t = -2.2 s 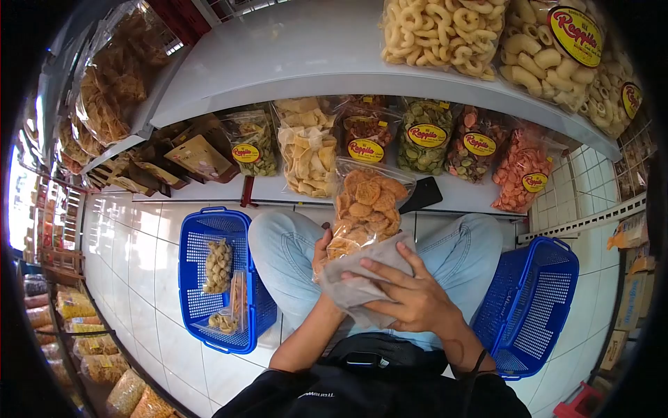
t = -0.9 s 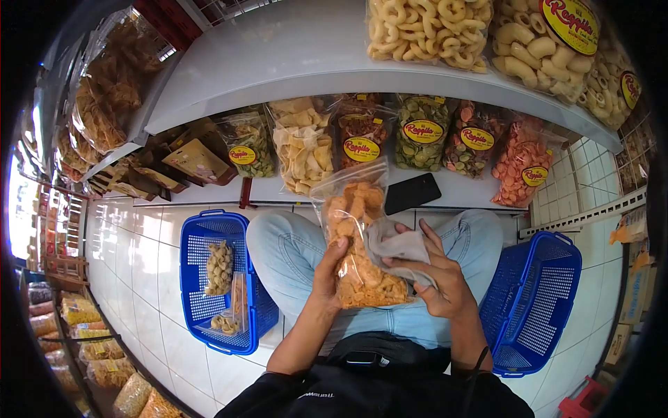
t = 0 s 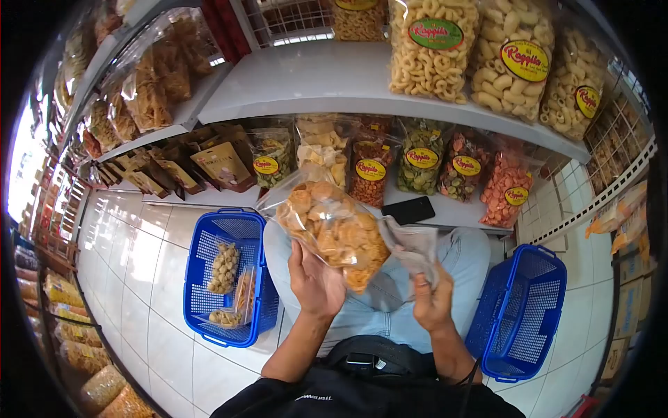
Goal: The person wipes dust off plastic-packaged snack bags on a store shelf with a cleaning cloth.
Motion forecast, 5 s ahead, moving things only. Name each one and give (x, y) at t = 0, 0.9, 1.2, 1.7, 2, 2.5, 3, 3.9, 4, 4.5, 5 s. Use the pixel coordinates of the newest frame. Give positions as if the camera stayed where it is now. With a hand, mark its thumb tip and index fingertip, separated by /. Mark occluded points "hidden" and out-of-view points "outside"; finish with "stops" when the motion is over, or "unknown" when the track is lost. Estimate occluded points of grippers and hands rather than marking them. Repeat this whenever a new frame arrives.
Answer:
grey cleaning cloth: (411, 251) (413, 273) (406, 203) (336, 101) (309, 63) (318, 89) (355, 181) (295, 273) (297, 272) (320, 243) (408, 287)
clear bag of round orange crackers: (329, 227) (345, 216) (234, 53) (346, 7) outside (347, 4) (344, 19) stops
clear bag of round orange crackers: (242, 296) (242, 296) (242, 296) (242, 296) (242, 296) (242, 296) (242, 296) (237, 285) (233, 289) (238, 277) (399, 239)
left hand: (290, 242)/(318, 212) (350, 272)/(319, 202) (246, 95)/(229, 63) (343, 21)/(321, 2) (342, 15)/outside (347, 23)/(325, 4) (216, 108)/(209, 90) (227, 300)/(221, 290) (215, 297)/(211, 290) (178, 263)/(178, 256) (354, 189)/(341, 166)
right hand: (417, 277)/(410, 253) (411, 271)/(411, 237) (412, 201)/(410, 183) (342, 89)/(345, 84) (324, 45)/(326, 45) (325, 77)/(330, 68) (361, 175)/(365, 161) (293, 265)/(300, 253) (295, 265)/(302, 252) (321, 240)/(322, 228) (414, 263)/(421, 242)

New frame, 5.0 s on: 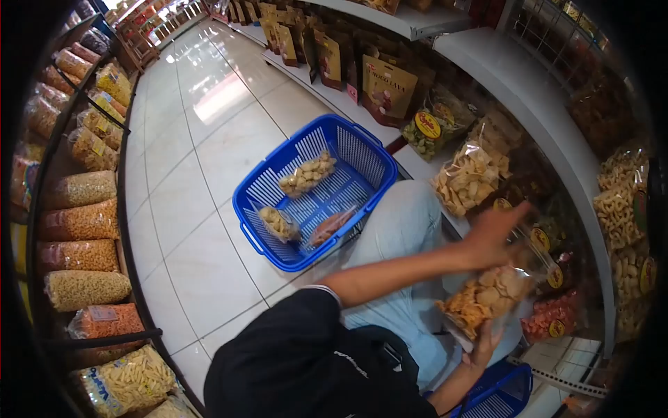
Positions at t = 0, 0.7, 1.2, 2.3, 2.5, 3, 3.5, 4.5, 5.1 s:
grey cleaning cloth: (461, 332) (512, 272) (553, 245) (545, 251) (527, 247) (490, 273) (526, 284) (530, 300) (513, 268)
clear bag of round orange crackers: (491, 293) (505, 243) (499, 269) (500, 257) (493, 251) (502, 245) (499, 246) (506, 247) (509, 257)
left hand: (523, 243)/(529, 217) (493, 240)/(504, 246) (501, 257)/(511, 259) (496, 229)/(516, 244) (496, 229)/(514, 240) (498, 224)/(511, 242) (496, 218)/(515, 231) (502, 228)/(502, 216) (497, 240)/(516, 239)
right hand: (487, 322)/(495, 306) (492, 288)/(505, 266) (541, 262)/(550, 239) (531, 272)/(545, 250) (515, 274)/(524, 244) (475, 295)/(484, 277) (517, 302)/(527, 282) (537, 311)/(532, 289) (496, 287)/(509, 262)

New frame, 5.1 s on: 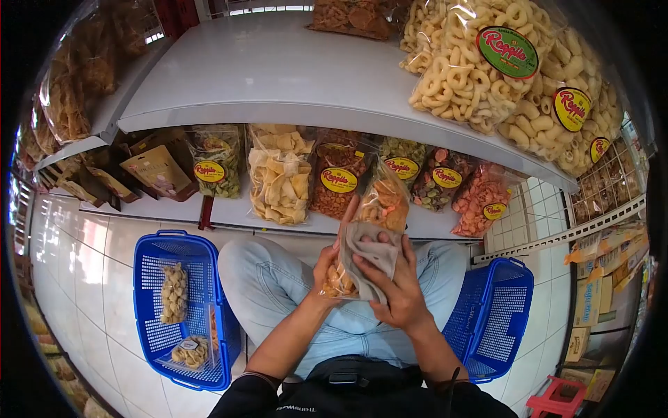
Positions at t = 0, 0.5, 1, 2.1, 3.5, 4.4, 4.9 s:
grey cleaning cloth: (369, 259) (417, 194) (383, 227) (333, 320) (350, 311) (397, 249) (408, 283)
clear bag of round orange crackers: (371, 228) (369, 241) (356, 240) (368, 249) (368, 231) (356, 231) (352, 227)
left hand: (330, 243)/(357, 213) (323, 246)/(359, 227) (315, 242)/(348, 227) (320, 259)/(355, 241) (309, 253)/(350, 227) (313, 222)/(349, 208) (306, 224)/(342, 209)
right hand: (365, 296)/(359, 257) (413, 219)/(409, 194) (375, 265)/(371, 234) (334, 342)/(319, 321) (355, 329)/(339, 310) (403, 281)/(392, 258) (424, 285)/(406, 272)

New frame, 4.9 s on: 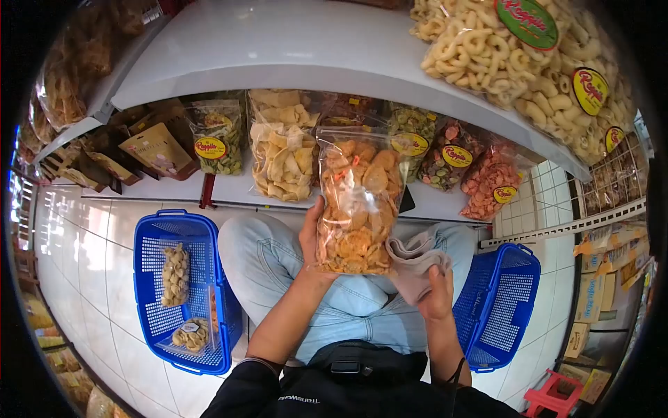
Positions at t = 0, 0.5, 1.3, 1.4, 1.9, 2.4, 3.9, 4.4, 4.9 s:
grey cleaning cloth: (415, 264) (424, 257) (467, 219) (454, 212) (373, 39) (357, 15) (381, 269) (361, 281) (356, 278)
clear bag of round orange crackers: (358, 204) (352, 215) outside outside outside outside outside stops
clear bag of round orange crackers: (213, 310) (213, 310) (213, 310) (213, 310) (213, 310) (213, 310) (213, 310) (195, 311) (255, 355)
left hand: (309, 200)/(348, 184) (322, 243)/(342, 202) outside outside outside outside (201, 312)/(183, 293) (176, 323)/(174, 318) (219, 395)/(183, 403)
right hand: (433, 268)/(414, 253) (441, 256)/(425, 239) (473, 239)/(466, 200) (462, 229)/(457, 191) (396, 34)/(393, 10) outside (390, 265)/(376, 254) (377, 269)/(358, 264) (379, 268)/(351, 265)

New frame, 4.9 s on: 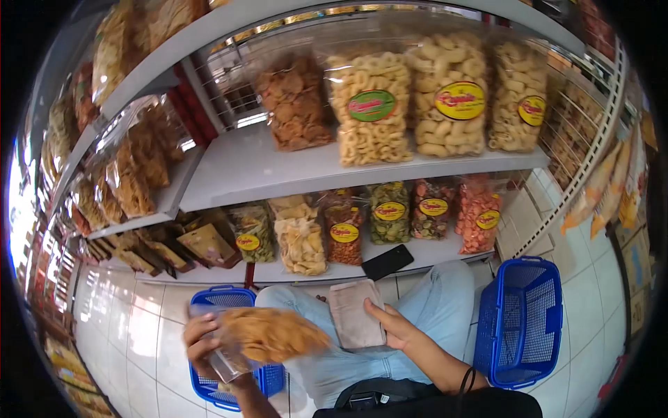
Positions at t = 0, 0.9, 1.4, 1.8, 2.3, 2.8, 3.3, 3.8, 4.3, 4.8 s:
grey cleaning cloth: (356, 313) (412, 287) (417, 270) (357, 284) (350, 237) (337, 281) (361, 263) (347, 302) (373, 277) (398, 306)
clear bag of round orange crackers: (266, 336) (368, 278) (365, 278) (360, 272) (362, 285) (355, 277) (358, 285) (356, 273) (356, 284) (346, 280)
left hand: (236, 336)/(213, 340) (346, 282)/(341, 265) (346, 276)/(349, 263) (327, 272)/(354, 264) (331, 274)/(351, 263) (315, 272)/(345, 269) (319, 274)/(348, 265) (314, 269)/(342, 264) (313, 271)/(338, 262) (303, 271)/(327, 261)
right hand: (369, 301)/(353, 306) (399, 296)/(396, 285) (422, 277)/(417, 275) (366, 308)/(351, 290) (349, 261)/(343, 238) (342, 309)/(332, 292) (363, 288)/(356, 269) (353, 332)/(349, 322) (379, 290)/(369, 284) (417, 303)/(396, 295)

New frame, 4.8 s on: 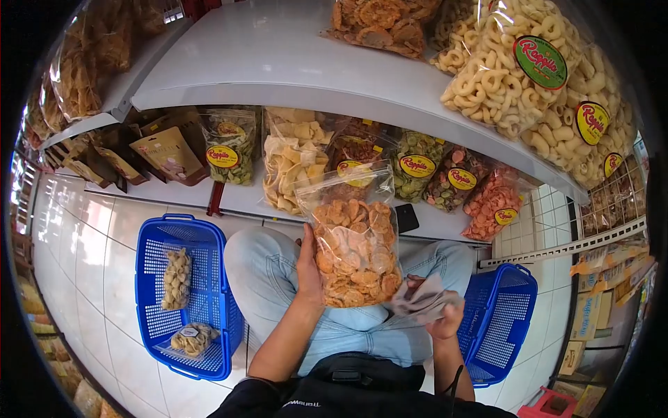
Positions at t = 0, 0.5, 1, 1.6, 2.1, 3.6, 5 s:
grey cleaning cloth: (422, 300) (417, 280) (357, 282) (363, 229) (366, 228) (383, 246) (424, 295)
clear bag of round orange crackers: (353, 242) (367, 242) (351, 233) (348, 250) (341, 257) (331, 244) (339, 242)
left hand: (306, 226)/(337, 215) (343, 230)/(326, 211) (305, 241)/(350, 235) (315, 244)/(339, 231) (314, 244)/(338, 224) (312, 236)/(339, 225) (304, 234)/(329, 216)
right hand: (447, 304)/(419, 284) (430, 292)/(410, 266) (357, 314)/(342, 284) (370, 263)/(360, 234) (362, 263)/(355, 235) (380, 276)/(368, 256) (435, 298)/(423, 295)

